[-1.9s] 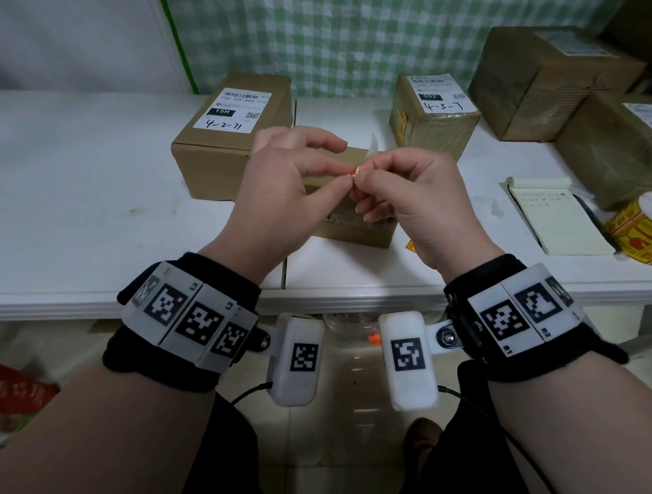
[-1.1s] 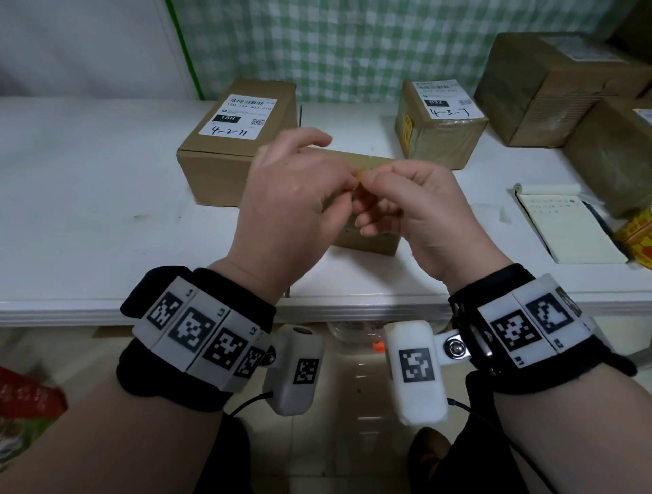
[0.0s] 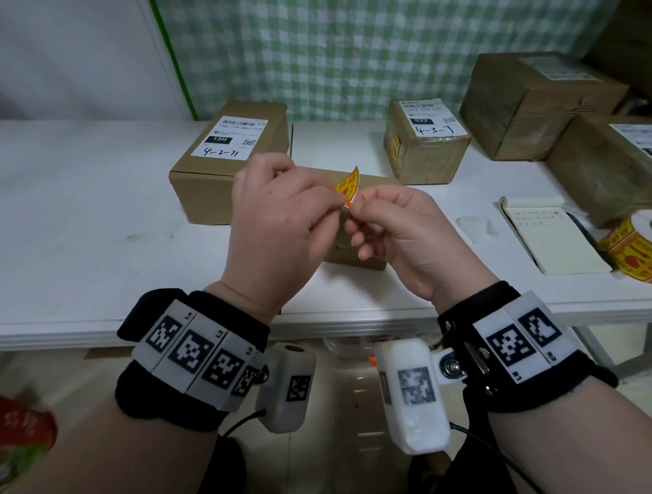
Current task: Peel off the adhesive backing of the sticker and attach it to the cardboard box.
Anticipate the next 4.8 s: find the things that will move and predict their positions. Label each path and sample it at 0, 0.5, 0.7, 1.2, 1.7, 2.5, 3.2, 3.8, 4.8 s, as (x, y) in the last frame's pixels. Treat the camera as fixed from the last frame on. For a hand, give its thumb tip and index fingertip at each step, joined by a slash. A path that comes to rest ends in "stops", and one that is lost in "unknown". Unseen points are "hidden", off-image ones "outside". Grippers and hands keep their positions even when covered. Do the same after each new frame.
yellow and red fragile sticker: (347, 186) (341, 211) (348, 209) (333, 186) (330, 176) (349, 193) (335, 223) (331, 239) (339, 221)
left hand: (335, 199)/(339, 202) (346, 210)/(347, 208) (338, 210)/(342, 212) (336, 215)/(350, 198) (327, 209)/(338, 208) (347, 200)/(347, 196) (339, 200)/(345, 210) (340, 210)/(344, 220) (329, 190)/(339, 214)
right hand: (346, 208)/(347, 214) (350, 212)/(351, 217) (350, 212)/(349, 220) (351, 205)/(352, 212) (360, 203)/(359, 208) (350, 202)/(350, 208) (347, 201)/(345, 217) (348, 212)/(349, 226) (344, 182)/(352, 215)

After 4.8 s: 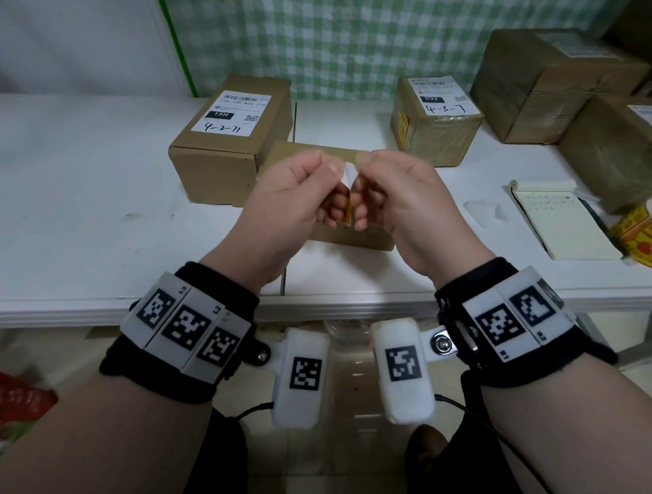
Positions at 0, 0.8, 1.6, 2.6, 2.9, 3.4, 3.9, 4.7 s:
yellow and red fragile sticker: (346, 199) (347, 170) (343, 163) (346, 172) (343, 172) (343, 167) (342, 161) (339, 173)
white sticker backing paper: (351, 176) (356, 167) hidden (365, 175) (360, 173) (362, 168) (363, 163) (373, 168)
left hand: (337, 167)/(347, 191) (328, 155)/(341, 177) (364, 170)/(369, 199) (351, 168)/(365, 167) (340, 171)/(363, 160) (332, 126)/(355, 161) (342, 162)/(349, 196) (345, 187)/(360, 169)
right hand: (352, 158)/(361, 192) (363, 147)/(368, 175) (346, 152)/(366, 190) (361, 145)/(349, 169) (363, 139)/(362, 173) (350, 153)/(378, 188) (359, 147)/(340, 168) (352, 161)/(354, 171)

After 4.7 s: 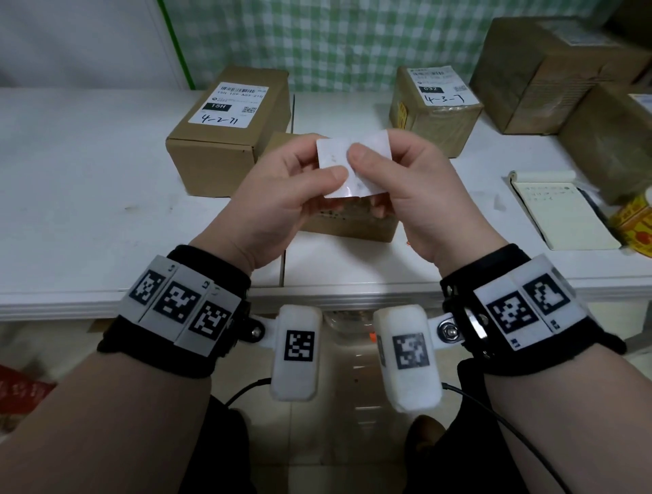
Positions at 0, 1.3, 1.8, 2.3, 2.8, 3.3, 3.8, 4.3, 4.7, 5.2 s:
yellow and red fragile sticker: (336, 163) (342, 173) (334, 186) (334, 174) (333, 184) (324, 201) (329, 173) (332, 190) (335, 170) (338, 179)
white sticker backing paper: (371, 158) (350, 174) (347, 186) (347, 174) (346, 186) (339, 202) (354, 177) (355, 193) (353, 173) (352, 183)
left hand: (342, 177)/(357, 159) (333, 154)/(336, 153) (339, 160)/(341, 161) (327, 154)/(331, 156) (327, 165)/(346, 157) (330, 167)/(334, 172) (318, 144)/(326, 158) (338, 154)/(340, 156) (323, 149)/(324, 159) (326, 159)/(339, 154)
right hand: (350, 151)/(351, 161) (347, 146)/(348, 166) (343, 152)/(347, 167) (347, 149)/(350, 165) (339, 153)/(343, 171) (333, 166)/(339, 180) (351, 150)/(360, 164) (340, 156)/(348, 167) (350, 147)/(360, 156) (340, 147)/(351, 162)

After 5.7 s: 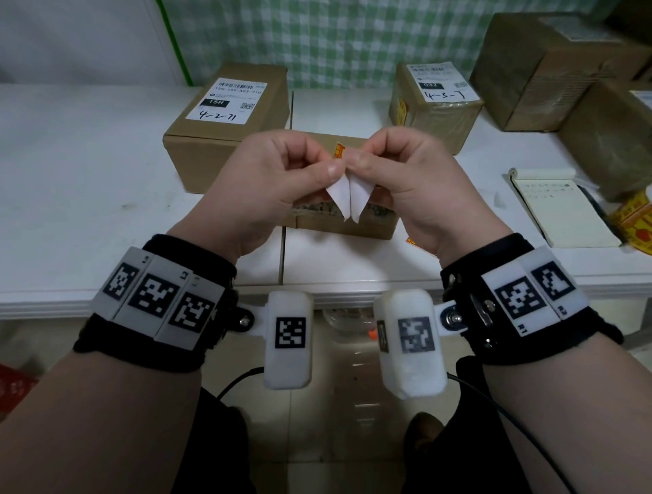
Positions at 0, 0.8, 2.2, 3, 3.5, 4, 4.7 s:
yellow and red fragile sticker: (340, 188) (334, 187) (337, 144) (329, 159) (328, 128) (373, 145) (371, 170)
white sticker backing paper: (360, 194) (360, 195) (372, 140) (381, 165) (443, 139) (476, 199) (476, 199)
left hand: (344, 171)/(337, 176) (329, 170)/(334, 172) (352, 140)/(361, 155) (322, 172)/(342, 156) (335, 148)/(338, 133) (384, 165)/(381, 152) (368, 172)/(375, 159)
right hand: (338, 157)/(357, 167) (338, 154)/(351, 171) (342, 142)/(343, 153) (365, 161)/(374, 166) (422, 134)/(425, 129) (449, 189)/(471, 156) (384, 179)/(406, 153)

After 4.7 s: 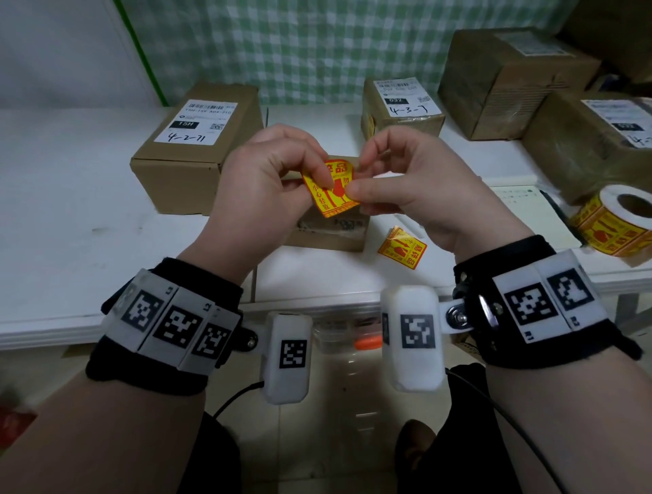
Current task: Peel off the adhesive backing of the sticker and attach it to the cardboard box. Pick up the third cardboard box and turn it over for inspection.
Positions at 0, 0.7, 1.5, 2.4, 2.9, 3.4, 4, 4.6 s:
yellow and red fragile sticker: (332, 187) (325, 157) (315, 171) (320, 175) (341, 176) (322, 194) (313, 125) (310, 123)
small cardboard box marked 4-3-5: (311, 206) (311, 206) (311, 206) (311, 206) (320, 179) (319, 158) (337, 114) (336, 112)
left hand: (330, 189)/(333, 178) (290, 181)/(284, 154) (291, 186)/(288, 160) (261, 182)/(259, 158) (270, 194)/(248, 160) (269, 152)/(255, 109) (228, 128)/(203, 98) (228, 161)/(168, 141)
right hand: (345, 196)/(363, 171) (340, 164)/(335, 142) (288, 184)/(304, 157) (291, 180)/(325, 130) (353, 158)/(369, 129) (345, 197)/(367, 138) (317, 105)/(369, 106) (327, 101)/(356, 99)

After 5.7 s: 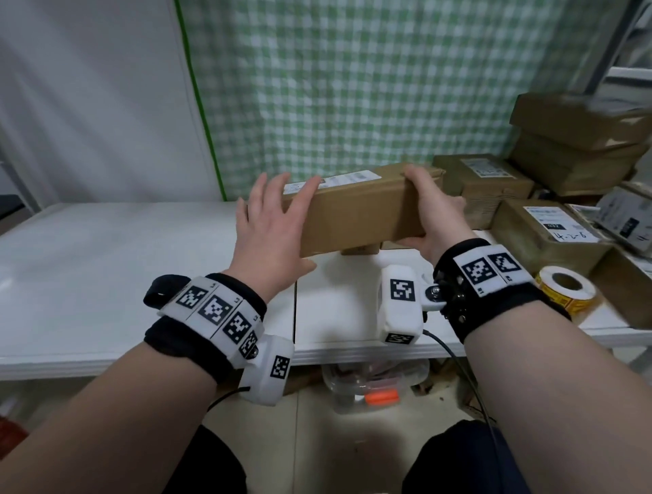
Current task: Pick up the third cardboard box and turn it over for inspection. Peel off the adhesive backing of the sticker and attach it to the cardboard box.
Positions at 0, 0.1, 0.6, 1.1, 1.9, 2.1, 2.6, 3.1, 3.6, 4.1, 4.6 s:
long cardboard box marked 4-2-11: (351, 211) (350, 215) (316, 263) (320, 279) (326, 291) stops
yellow and red fragile sticker: hidden hidden (399, 308) (399, 305) (347, 249) (340, 248) (323, 241) (321, 239) (332, 257) stops
left hand: (317, 261)/(312, 178) (313, 260)/(314, 181) (294, 286)/(284, 236) (287, 284)/(289, 246) (334, 249)/(330, 225) (331, 248)/(323, 234) (330, 248)/(325, 233) (329, 248)/(326, 231) (336, 242)/(338, 246) (334, 240)/(339, 251) (335, 245)/(339, 252)
right hand: (402, 167)/(429, 194) (403, 171)/(422, 199) (403, 295)/(401, 296) (408, 290)/(404, 293) (343, 241)/(345, 230) (338, 237)/(338, 228) (343, 239)/(341, 245) (341, 246)/(341, 249) (335, 249)/(336, 252) (338, 248)/(338, 252) (342, 248)/(340, 254)

